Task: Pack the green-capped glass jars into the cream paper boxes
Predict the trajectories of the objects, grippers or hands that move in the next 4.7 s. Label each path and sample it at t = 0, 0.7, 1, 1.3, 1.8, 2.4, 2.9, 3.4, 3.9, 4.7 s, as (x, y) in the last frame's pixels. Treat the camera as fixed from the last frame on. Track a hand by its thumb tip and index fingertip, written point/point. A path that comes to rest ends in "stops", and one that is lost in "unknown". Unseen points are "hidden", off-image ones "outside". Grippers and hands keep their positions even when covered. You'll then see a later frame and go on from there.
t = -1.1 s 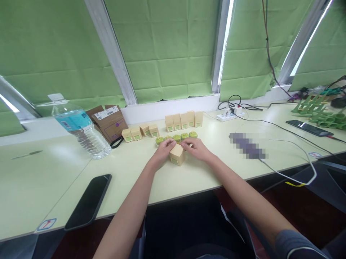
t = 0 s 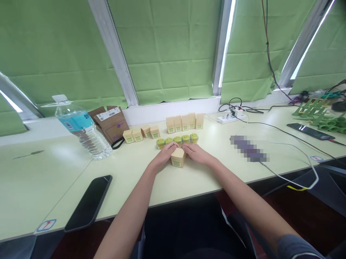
cream paper box with green label: (178, 158) (176, 152) (164, 129) (162, 124) (166, 126) (164, 131) stops
cream paper box with green label: (171, 125) (171, 125) (171, 125) (171, 125) (171, 125) (171, 125) (171, 125) (171, 125) (171, 121) (176, 111)
left hand: (179, 145)/(179, 149) (181, 152)/(180, 144) (167, 127)/(164, 122) (166, 124)/(161, 118) (167, 128)/(165, 122) (161, 124)/(157, 122) (145, 132)/(147, 129) (156, 124)/(156, 117) (167, 124)/(170, 116) (166, 106)/(167, 104)
right hand: (182, 146)/(185, 155) (185, 141)/(184, 151) (184, 141)/(183, 152) (184, 142)/(183, 152) (183, 142)/(183, 153) (183, 143)/(182, 153) (182, 144)/(182, 154) (182, 144)/(182, 154) (182, 143)/(182, 153) (187, 141)/(186, 149)

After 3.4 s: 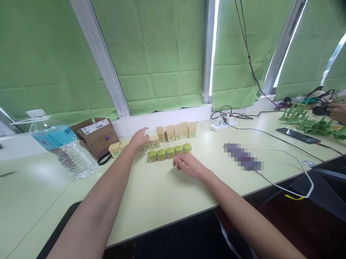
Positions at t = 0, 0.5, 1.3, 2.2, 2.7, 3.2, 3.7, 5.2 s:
cream paper box with green label: (161, 134) (162, 133) (162, 126) (170, 164) (172, 164) (174, 162) (172, 163) (177, 169)
left hand: (147, 135)/(148, 128) (159, 135)/(162, 127) (156, 118)/(157, 115) (169, 156)/(170, 151) (175, 161)/(170, 147) (175, 167)/(175, 154) (176, 166)/(173, 151) (180, 171)/(173, 156)
right hand: (174, 157)/(174, 169) (174, 157)/(174, 168) (180, 154)/(179, 162) (190, 153)/(188, 140) (189, 153)/(188, 145) (192, 150)/(192, 143) (182, 151)/(185, 144) (185, 149)/(186, 146)

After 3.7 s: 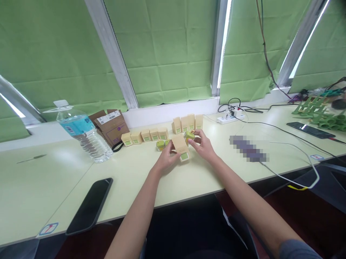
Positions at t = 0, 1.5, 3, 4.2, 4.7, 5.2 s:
cream paper box with green label: (181, 147) (186, 153) (184, 151) (182, 149) (183, 149) (182, 152)
green-capped glass jar: (190, 136) (190, 137) (185, 143) hidden hidden hidden
left hand: (183, 153)/(180, 140) (187, 157)/(180, 144) (183, 154)/(177, 143) (182, 152)/(178, 139) (183, 149)/(181, 139) (176, 143)/(175, 149)
right hand: (189, 140)/(191, 134) (192, 138)/(192, 135) (185, 149)/(183, 140) (187, 142)/(185, 141) (183, 148)/(179, 142) (186, 144)/(186, 151)

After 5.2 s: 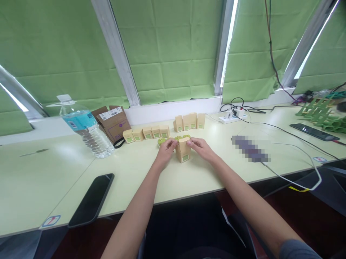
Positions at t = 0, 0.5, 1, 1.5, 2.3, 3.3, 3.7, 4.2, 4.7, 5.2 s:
cream paper box with green label: (183, 150) (183, 151) (182, 152) (183, 153) (183, 154) (177, 128) (170, 128) stops
left hand: (178, 140)/(177, 146) (180, 143)/(178, 145) (180, 144)/(179, 144) (178, 142)/(179, 143) (180, 144)/(179, 145) (154, 132)/(153, 131) (140, 134)/(140, 130) (145, 143)/(145, 137) (152, 136)/(154, 135) (164, 146)/(161, 138)
right hand: (188, 142)/(188, 149) (187, 142)/(185, 140) (186, 143)/(181, 140) (185, 145)/(183, 145) (185, 144)/(182, 146) (173, 132)/(174, 121) (168, 130)/(169, 124) (170, 130)/(168, 128) (174, 125)/(170, 125) (185, 134)/(183, 130)

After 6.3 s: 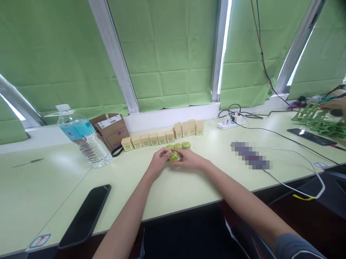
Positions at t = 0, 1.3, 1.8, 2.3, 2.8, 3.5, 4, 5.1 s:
left hand: (172, 152)/(171, 155) (170, 151)/(169, 153) (170, 152)/(169, 154) (170, 151)/(169, 153) (166, 149)/(166, 151) (167, 150)/(166, 151) (168, 149)/(167, 151) (166, 148)/(168, 146)
right hand: (172, 165)/(169, 150) (171, 162)/(171, 152) (172, 163)/(171, 153) (172, 163)/(172, 155) (173, 164)/(174, 156) (173, 163)/(173, 153) (173, 163)/(173, 154) (171, 161)/(172, 151)

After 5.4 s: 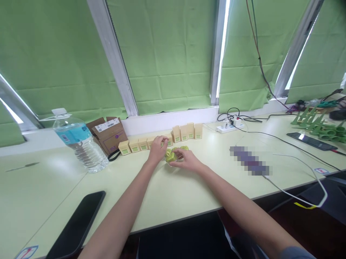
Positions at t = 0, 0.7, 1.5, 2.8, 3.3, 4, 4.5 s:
cream paper box with green label: (176, 134) (177, 133) (156, 151) (177, 162) (178, 161) stops
green-capped glass jar: (170, 158) (172, 157) (172, 153) (181, 144) (186, 143) (179, 147) (177, 150)
left hand: (167, 140)/(169, 141) (177, 137)/(178, 131) (147, 141)/(147, 140) (181, 163)/(179, 155) (181, 165)/(174, 154) (182, 164)/(173, 153) (179, 162)/(170, 152)
right hand: (170, 165)/(171, 154) (170, 164)/(171, 154) (172, 160)/(173, 151) (179, 145)/(181, 144) (184, 141)/(185, 142) (176, 157)/(180, 144) (176, 159)/(175, 147)

